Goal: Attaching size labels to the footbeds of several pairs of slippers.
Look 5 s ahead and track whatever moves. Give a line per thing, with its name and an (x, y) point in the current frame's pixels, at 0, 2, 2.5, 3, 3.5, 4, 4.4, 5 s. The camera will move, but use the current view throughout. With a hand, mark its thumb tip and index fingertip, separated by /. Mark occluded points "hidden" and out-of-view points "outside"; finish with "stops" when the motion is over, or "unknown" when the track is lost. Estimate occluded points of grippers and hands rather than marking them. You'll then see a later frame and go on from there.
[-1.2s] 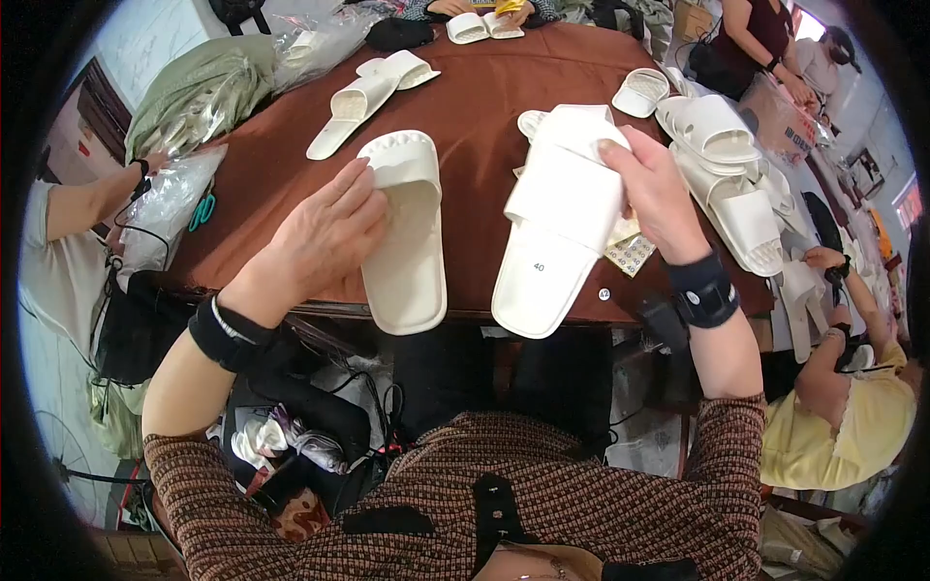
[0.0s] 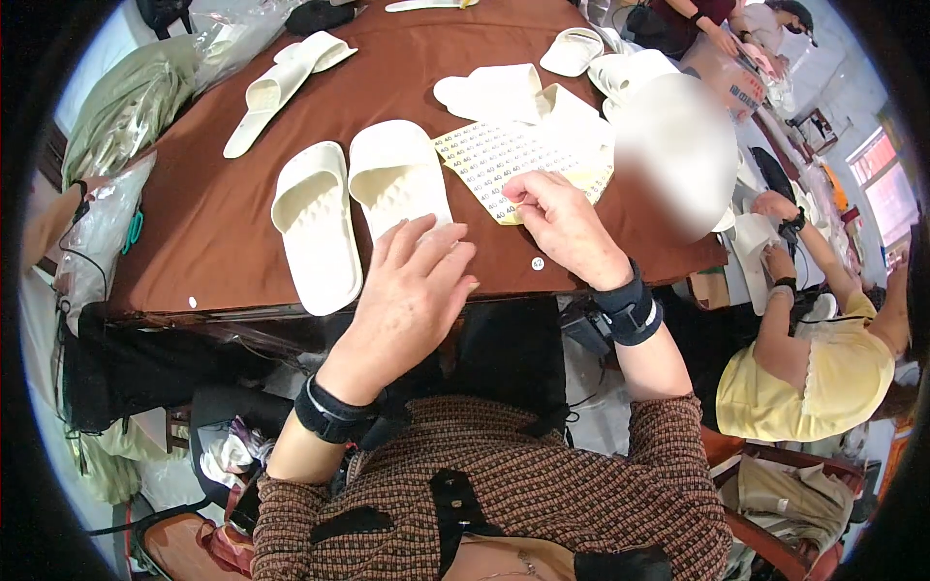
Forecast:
size 40 sticker: hidden hidden hidden hidden (511, 210) (518, 184) (506, 184) (339, 242)
left hand: (459, 282)/(467, 247) (500, 274)/(506, 234) (500, 275)/(506, 235) unknown
right hand: (524, 205)/(512, 193) (517, 210)/(496, 190) (524, 207)/(498, 189) (526, 204)/(500, 179) (519, 199)/(500, 178) (525, 190)/(510, 169) (509, 184)/(497, 162) (336, 225)/(327, 218)

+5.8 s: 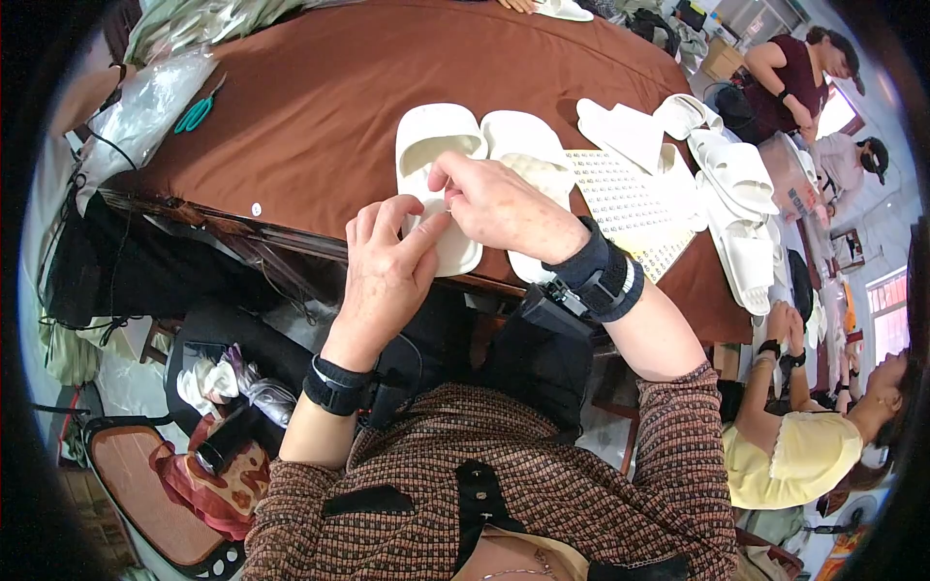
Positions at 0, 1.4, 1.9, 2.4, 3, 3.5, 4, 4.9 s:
white slipper: (433, 182) (440, 181) (441, 177) (439, 178) (428, 183) (412, 183) (437, 188) (453, 177)
white slipper: (527, 163) (527, 163) (515, 201) (522, 198) (609, 245) (586, 259) (577, 234) (532, 237)
size 40 sticker: (448, 212) hidden hidden hidden (428, 215) (422, 210) hidden hidden
left hand: (423, 247)/(445, 217) (425, 242)/(446, 211) (420, 246)/(445, 214) (416, 247)/(437, 212) (382, 158)/(395, 127) (398, 150)/(410, 104) (427, 170)/(395, 103) (441, 202)/(423, 155)
right hand: (452, 190)/(441, 181) (538, 191)/(520, 176) (514, 136)/(522, 111) (530, 157)/(539, 120) (673, 246)/(679, 249) (667, 290)/(657, 293) (654, 298)/(641, 260) (546, 300)/(547, 240)

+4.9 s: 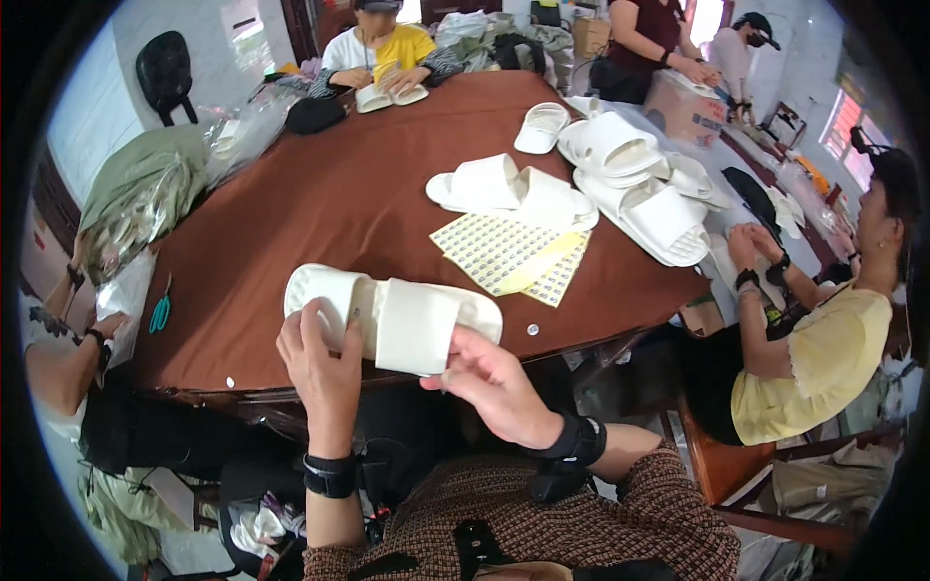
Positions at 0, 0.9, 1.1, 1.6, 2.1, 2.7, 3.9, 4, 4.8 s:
white slipper: (349, 305) (346, 314) (347, 314) (342, 315) (339, 317) (339, 317) (381, 292) (387, 285) (641, 254)
white slipper: (421, 325) (409, 320) (415, 322) (413, 329) (412, 336) (414, 338) (468, 311) (479, 304) (669, 293)
left hand: (349, 329)/(316, 301) (351, 342)/(319, 317) (350, 343)/(317, 318) (343, 345)/(316, 320) (340, 350)/(311, 324) (341, 351)/(312, 325) (312, 338)/(301, 311) (309, 334)/(299, 308) (327, 315)/(324, 304)
right hand: (444, 372)/(427, 324) (497, 337)/(489, 296) (494, 331)/(492, 284) (476, 344)/(468, 292) (468, 353)/(453, 298) (462, 351)/(442, 308) (530, 327)/(509, 284) (544, 323)/(523, 280) (698, 341)/(684, 314)

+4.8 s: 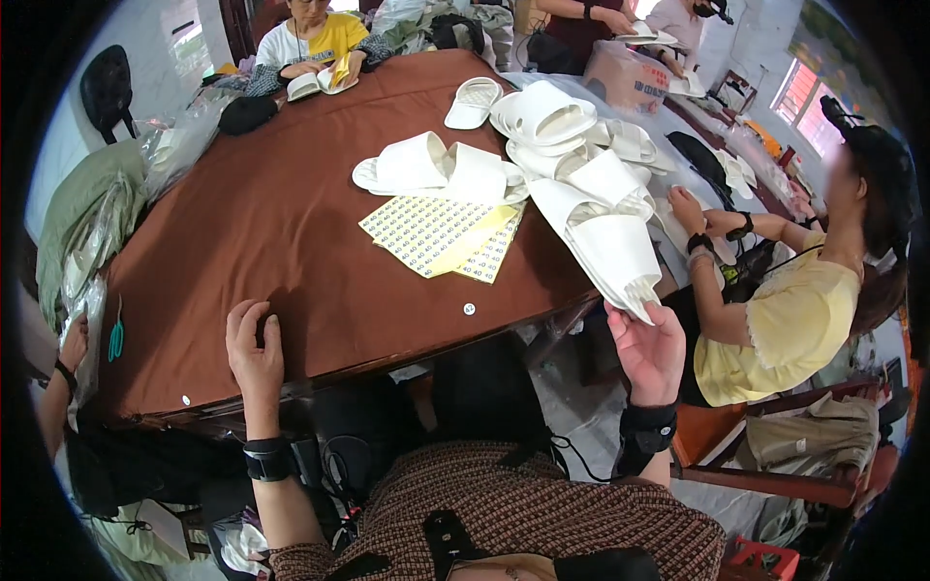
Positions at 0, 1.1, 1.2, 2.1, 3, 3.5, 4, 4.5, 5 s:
white slipper: (578, 221) (561, 129) (560, 121) (542, 97) hidden hidden hidden hidden hidden
white slipper: (613, 259) (587, 156) (583, 147) (587, 122) hidden hidden hidden hidden hidden
white slipper: hidden hidden hidden (190, 198) (190, 198) (196, 194) (198, 192) (222, 188) (239, 196)
white slipper: hidden hidden hidden (213, 230) (213, 230) (213, 230) (213, 230) (244, 228) (289, 246)
left hand: (267, 318)/(263, 307) (271, 321)/(267, 310) (270, 320)/(267, 310) (282, 320)/(277, 309) (195, 242)/(180, 224) (201, 226)/(193, 193) (207, 216)/(204, 199) (226, 206)/(231, 205) (240, 204)/(242, 197)
right hand: (649, 306)/(632, 279) (615, 176)/(609, 163) (611, 168)/(605, 156) (596, 152)/(589, 146) (402, 148)/(385, 136) (401, 192)/(387, 190) (394, 206)/(378, 206) (394, 202)/(379, 202) (389, 200)/(373, 200)

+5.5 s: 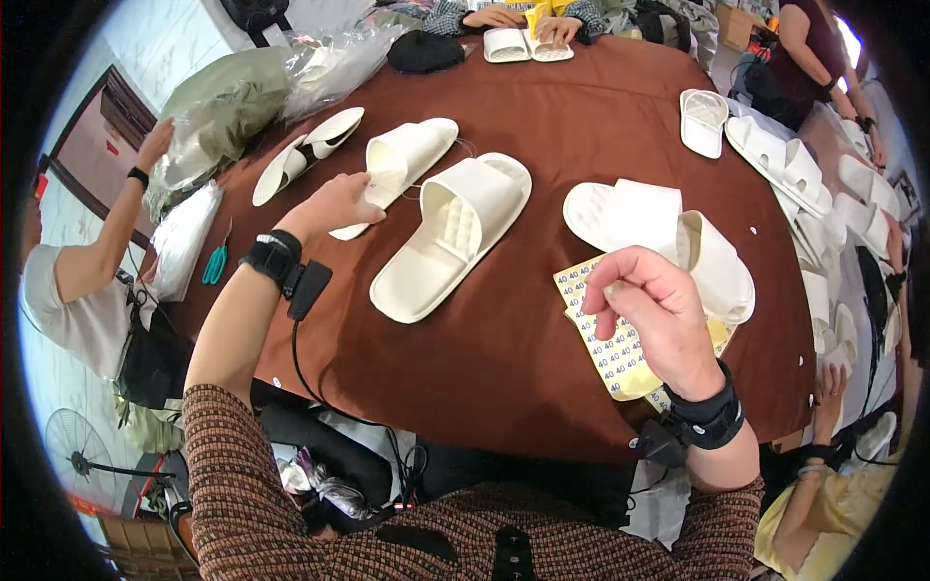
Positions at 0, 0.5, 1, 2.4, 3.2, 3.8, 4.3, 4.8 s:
white slipper: (394, 171) (414, 241) (440, 261) (444, 244) stops
white slipper: (450, 235) (489, 253) (528, 270) stops
left hand: (379, 218)/(366, 179) (402, 310)/(387, 261) (443, 360)/(437, 308) (475, 330)/(505, 306) stops

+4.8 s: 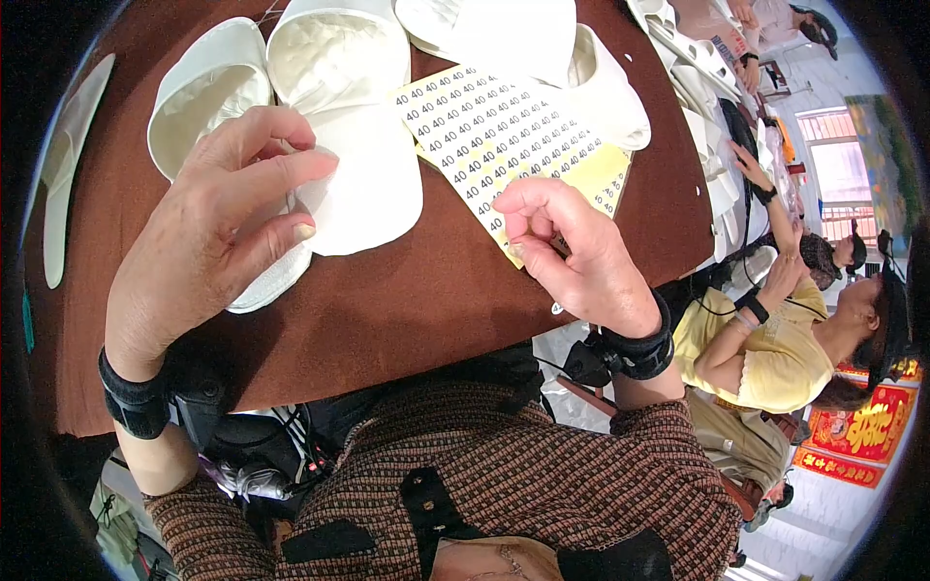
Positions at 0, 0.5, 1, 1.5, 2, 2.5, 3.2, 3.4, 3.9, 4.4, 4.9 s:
white slipper: (215, 119) (215, 119) (215, 119) (215, 119) (215, 119) (215, 119) (267, 143) (274, 142) (193, 116) outside (654, 43)
white slipper: (346, 119) (346, 119) (346, 119) (346, 119) (346, 119) (346, 119) (346, 119) (345, 98) (307, 17) (701, 7) (672, 32)
stacked pair of white slippers: (70, 167) (70, 167) (70, 167) (70, 167) (70, 167) (70, 167) (70, 167) (70, 167) (70, 167) (67, 161) (80, 151)
size 40 sticker: (513, 245) (529, 241) (406, 158) (372, 154) (381, 152) (382, 151) (382, 151) hidden hidden hidden hidden
left hand: (291, 227)/(318, 170) (284, 230)/(317, 169) (305, 235)/(326, 173) (308, 240)/(330, 180) (309, 241)/(333, 179) (299, 214)/(318, 159) (186, 75)/(186, 71) (189, 74)/(196, 74) unknown
right hand: (518, 242)/(506, 210) (535, 242)/(525, 203) (433, 151)/(399, 123) (392, 143)/(378, 121) (384, 135)/(378, 109) (383, 114)/(380, 97) (353, 75)/(330, 55) (302, 113)/(267, 82) (228, 46)/(220, 20) outside (674, 72)/(669, 48)

